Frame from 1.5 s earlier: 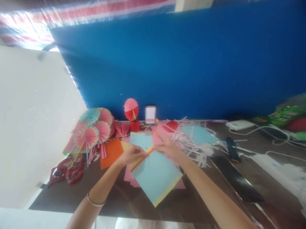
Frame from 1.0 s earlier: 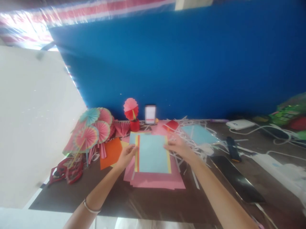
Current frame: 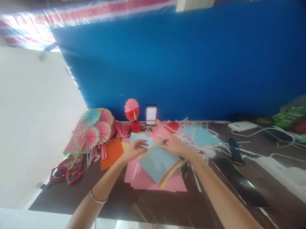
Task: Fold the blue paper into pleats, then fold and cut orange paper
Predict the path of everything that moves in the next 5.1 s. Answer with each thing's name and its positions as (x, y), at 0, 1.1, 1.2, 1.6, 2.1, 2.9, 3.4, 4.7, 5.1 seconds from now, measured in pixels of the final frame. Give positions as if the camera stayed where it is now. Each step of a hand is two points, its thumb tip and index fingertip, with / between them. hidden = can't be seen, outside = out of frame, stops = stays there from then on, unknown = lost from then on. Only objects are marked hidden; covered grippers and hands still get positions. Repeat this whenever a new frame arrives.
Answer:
light blue paper with striped edges: (160, 164) (160, 159) (161, 159) (158, 153) stops
narrow orange paper strip: hidden (164, 161) (162, 160) (158, 160) stops
left hand: (148, 150)/(148, 141) (144, 165)/(147, 159) (147, 172)/(149, 163) (153, 179)/(152, 163) (152, 181)/(150, 164) (150, 177)/(145, 162) (151, 177)/(146, 163) (152, 179)/(147, 162) (152, 178)/(148, 160)
right hand: (160, 146)/(157, 128) (150, 148)/(154, 152) (149, 148)/(154, 152) (144, 152)/(150, 156) (144, 154)/(151, 158) (144, 155)/(152, 159) (144, 155)/(150, 161) (145, 156)/(153, 161) (145, 156)/(153, 161)

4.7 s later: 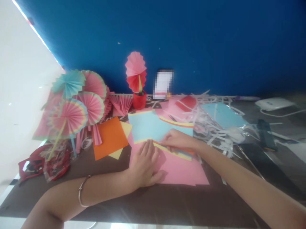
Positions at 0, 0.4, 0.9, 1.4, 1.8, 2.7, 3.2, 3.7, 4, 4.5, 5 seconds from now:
narrow orange paper strip: (174, 149) (174, 149) (174, 149) (174, 149) (176, 149) (175, 142) (170, 137) (172, 138) (173, 143) (172, 148) (171, 137)
right hand: (157, 143)/(167, 149) (156, 143)/(167, 149) (157, 144)/(167, 149) (159, 144)/(169, 151) (163, 145)/(172, 152) (157, 138)/(167, 143) (149, 135)/(160, 137) (151, 135)/(161, 137) (161, 141)/(172, 145) (162, 144)/(173, 150) (151, 133)/(159, 136)

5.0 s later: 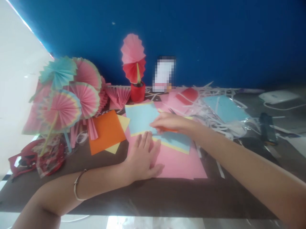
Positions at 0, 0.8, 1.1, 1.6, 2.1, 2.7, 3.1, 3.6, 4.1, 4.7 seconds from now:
narrow orange paper strip: (170, 131) (169, 137) (169, 140) (171, 143) (171, 144) (171, 145) (171, 145) stops
left hand: (162, 165)/(160, 141) (163, 166)/(159, 141) (163, 165)/(159, 141) (163, 164)/(155, 136) (163, 163)/(155, 136) (165, 166)/(158, 140) (166, 169)/(161, 139) (165, 170)/(161, 139) (165, 171)/(163, 141) (169, 170)/(163, 139)
right hand: (150, 127)/(157, 130) (159, 134)/(173, 140) (160, 137)/(173, 143) (163, 139)/(173, 144) (164, 140)/(172, 146) (163, 141)/(172, 147) (162, 140)/(172, 146) (170, 145)/(181, 148) (175, 146)/(184, 149) (176, 147)/(184, 149)

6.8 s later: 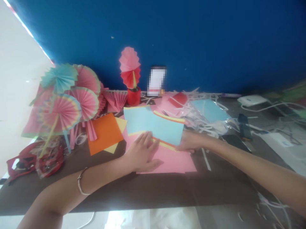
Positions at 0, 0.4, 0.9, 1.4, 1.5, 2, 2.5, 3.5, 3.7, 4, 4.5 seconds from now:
light blue paper with striped edges: (167, 130) (169, 133) (164, 133) (152, 125) (149, 120) (152, 126) (150, 125) (158, 133) (166, 147) (163, 150) (163, 154)
narrow orange paper strip: (165, 143) (167, 146) (163, 145) (155, 137) (154, 133) (154, 141) (153, 139) (159, 149) (165, 162) (163, 166) (162, 171)
left hand: (162, 162)/(158, 140) (160, 159)/(159, 139) (145, 132)/(141, 124) (132, 119)/(133, 118) (132, 119)/(133, 122) (133, 123)/(133, 124) (129, 120)/(132, 123) (139, 125)/(137, 133) (152, 131)/(147, 139) (148, 126)/(147, 134) (150, 127)/(152, 132)
right hand: (178, 149)/(188, 150) (181, 137)/(183, 135) (179, 136)/(175, 133) (174, 124)/(169, 126) (176, 124)/(168, 128) (171, 139)/(168, 145) (171, 132)/(166, 138) (177, 129)/(171, 131) (179, 126)/(175, 127) (176, 129)/(172, 130) (173, 133)/(169, 130)

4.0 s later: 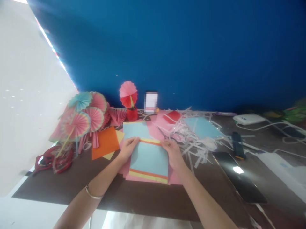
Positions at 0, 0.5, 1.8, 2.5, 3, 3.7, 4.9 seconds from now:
light blue paper with striped edges: (150, 160) (149, 162) (149, 144) (145, 137) (147, 137) (147, 140) (147, 137)
narrow orange paper strip: (149, 174) (146, 178) (143, 155) hidden hidden hidden hidden
left hand: (138, 138)/(138, 145) (140, 139)/(142, 143) (124, 130)/(127, 127) (139, 150)/(144, 150) (138, 148)/(141, 149) (137, 145)/(136, 147) (135, 145)/(135, 148)

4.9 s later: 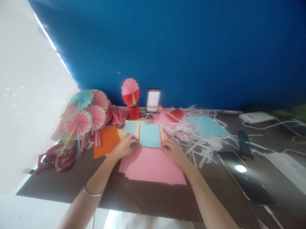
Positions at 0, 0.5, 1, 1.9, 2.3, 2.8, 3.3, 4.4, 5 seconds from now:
left hand: (138, 144)/(138, 147) (138, 143)/(136, 146) (138, 142)/(134, 146) (138, 143)/(135, 145) (138, 142)/(136, 145) (140, 144)/(137, 147) (139, 142)/(134, 147) (141, 153)/(151, 147) (138, 148)/(145, 144)
right hand: (162, 146)/(162, 149) (162, 145)/(162, 148) (161, 144)/(164, 148) (161, 145)/(165, 148) (161, 144)/(165, 148) (161, 145)/(164, 148) (161, 144)/(164, 148) (154, 144)/(159, 141) (169, 145)/(166, 138)

